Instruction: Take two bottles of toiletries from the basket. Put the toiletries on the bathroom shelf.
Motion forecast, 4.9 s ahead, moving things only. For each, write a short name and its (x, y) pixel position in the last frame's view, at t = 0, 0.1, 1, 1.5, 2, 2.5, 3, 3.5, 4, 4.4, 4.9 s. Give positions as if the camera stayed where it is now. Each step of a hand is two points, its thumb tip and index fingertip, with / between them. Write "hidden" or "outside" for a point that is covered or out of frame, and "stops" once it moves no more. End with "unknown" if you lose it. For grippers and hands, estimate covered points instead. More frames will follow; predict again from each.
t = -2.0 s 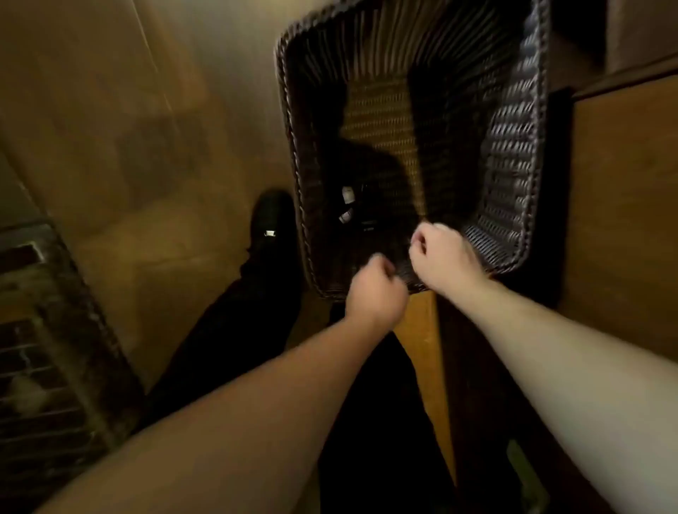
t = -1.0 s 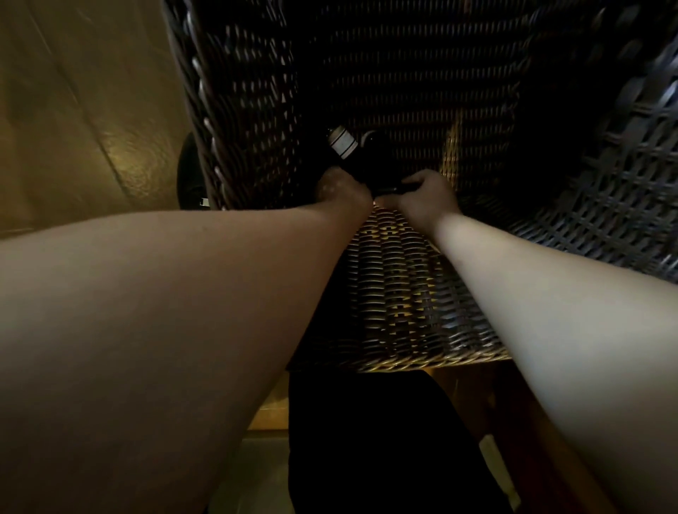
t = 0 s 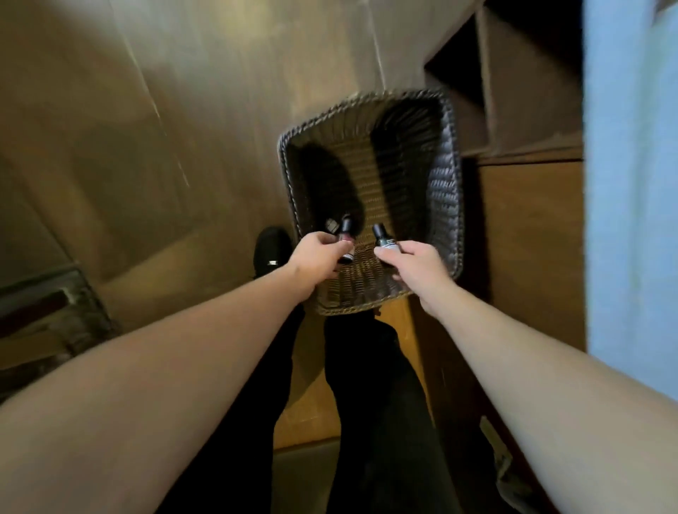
small bottle with red-banded label: (345, 241) (331, 249) hidden hidden hidden hidden hidden hidden hidden hidden hidden
small black bottle with white label: (386, 241) (394, 253) hidden hidden hidden hidden hidden hidden hidden hidden hidden
left hand: (353, 238)/(341, 240) (338, 252)/(326, 249) unknown
right hand: (373, 250)/(376, 250) (378, 266)/(387, 259) unknown

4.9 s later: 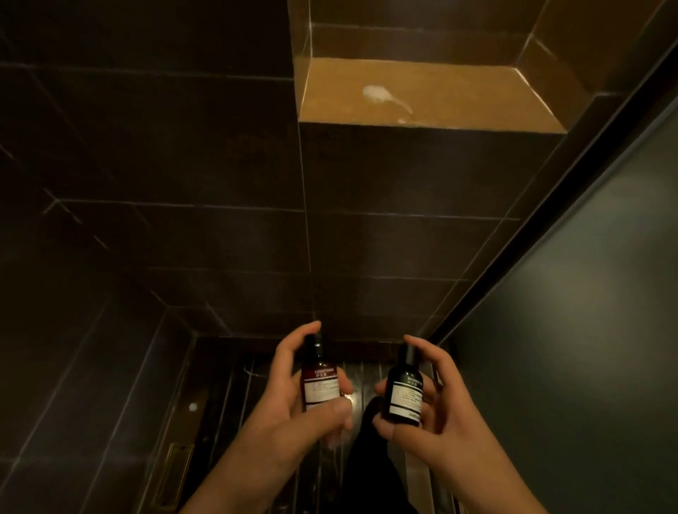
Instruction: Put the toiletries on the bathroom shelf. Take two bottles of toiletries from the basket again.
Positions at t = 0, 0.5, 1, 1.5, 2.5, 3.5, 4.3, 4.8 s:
small bottle with red-banded label: (319, 378) (400, 151) (448, 9) (463, 38) (467, 63) (480, 32) hidden hidden
small black bottle with white label: (405, 389) (461, 169) (489, 53) (507, 49) (490, 61) (496, 31) hidden hidden
left hand: (352, 412)/(318, 324) (404, 139)/(406, 132) outside (469, 23)/(471, 21) (469, 70)/(455, 70) (480, 141)/(492, 127) (356, 323)/(352, 327) outside
right hand: (378, 447)/(398, 350) (445, 186)/(440, 158) (492, 41)/(481, 45) (515, 37)/(511, 36) (482, 70)/(495, 59) (488, 134)/(503, 121) outside outside

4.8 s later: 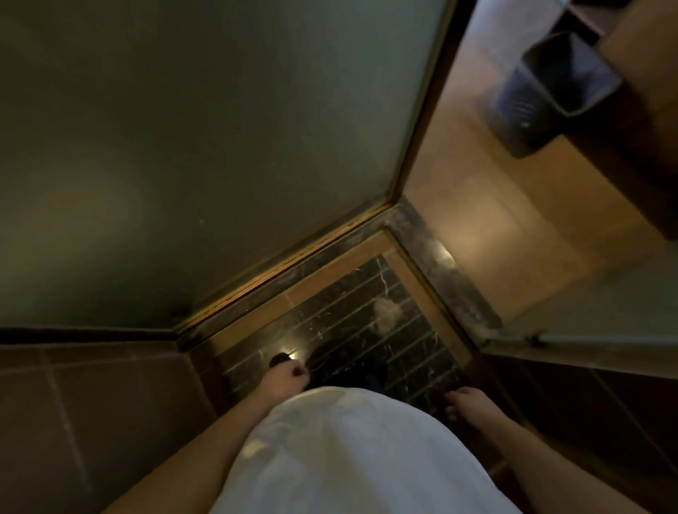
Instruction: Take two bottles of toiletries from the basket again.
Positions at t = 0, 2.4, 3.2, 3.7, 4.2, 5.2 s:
small bottle with yellow-banded label: hidden (529, 117) (529, 117) (529, 117) (529, 117) (541, 108)
left hand: (305, 375)/(308, 381) (608, 32)/(607, 38) (605, 24)/(609, 29) (560, 82)/(564, 84) (532, 120)/(521, 127) (533, 111)/(528, 119)
right hand: (450, 399)/(447, 405) outside outside (587, 75)/(589, 74) (542, 117)/(540, 116) (539, 108)/(536, 107)

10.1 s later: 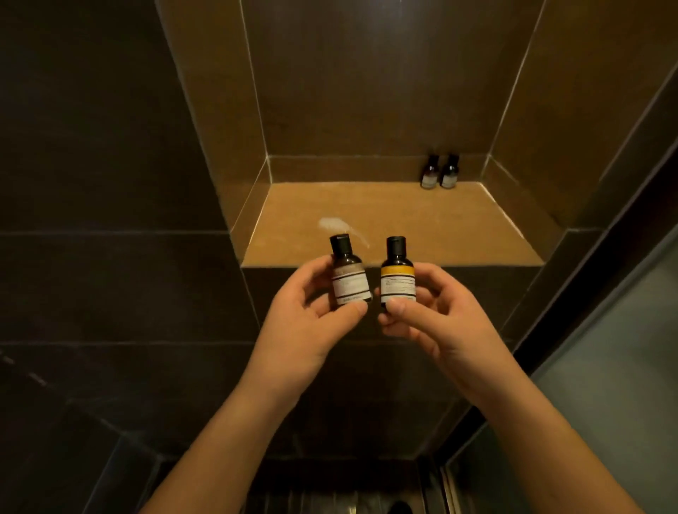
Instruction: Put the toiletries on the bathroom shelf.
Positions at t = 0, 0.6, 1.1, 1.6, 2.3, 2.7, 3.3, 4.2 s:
small bottle with beige-banded label: (349, 273) (373, 155) (379, 136) (373, 160) (372, 177) stops
small bottle with yellow-banded label: (397, 276) (409, 181) (407, 149) (397, 175) (397, 186) (396, 186) (395, 187) (392, 180)
left hand: (358, 314)/(347, 261) (383, 179)/(374, 150) (391, 153)/(386, 131) (380, 176)/(368, 161) (374, 188)/(368, 174) (373, 186)/(364, 176) (376, 187)/(363, 175) (374, 188)/(360, 189)
right hand: (391, 309)/(387, 272) (401, 196)/(404, 177) (396, 161)/(407, 142) (388, 180)/(399, 169) (390, 192)/(400, 180) (387, 193)/(397, 184) (389, 193)/(399, 183) (384, 188)/(397, 182)

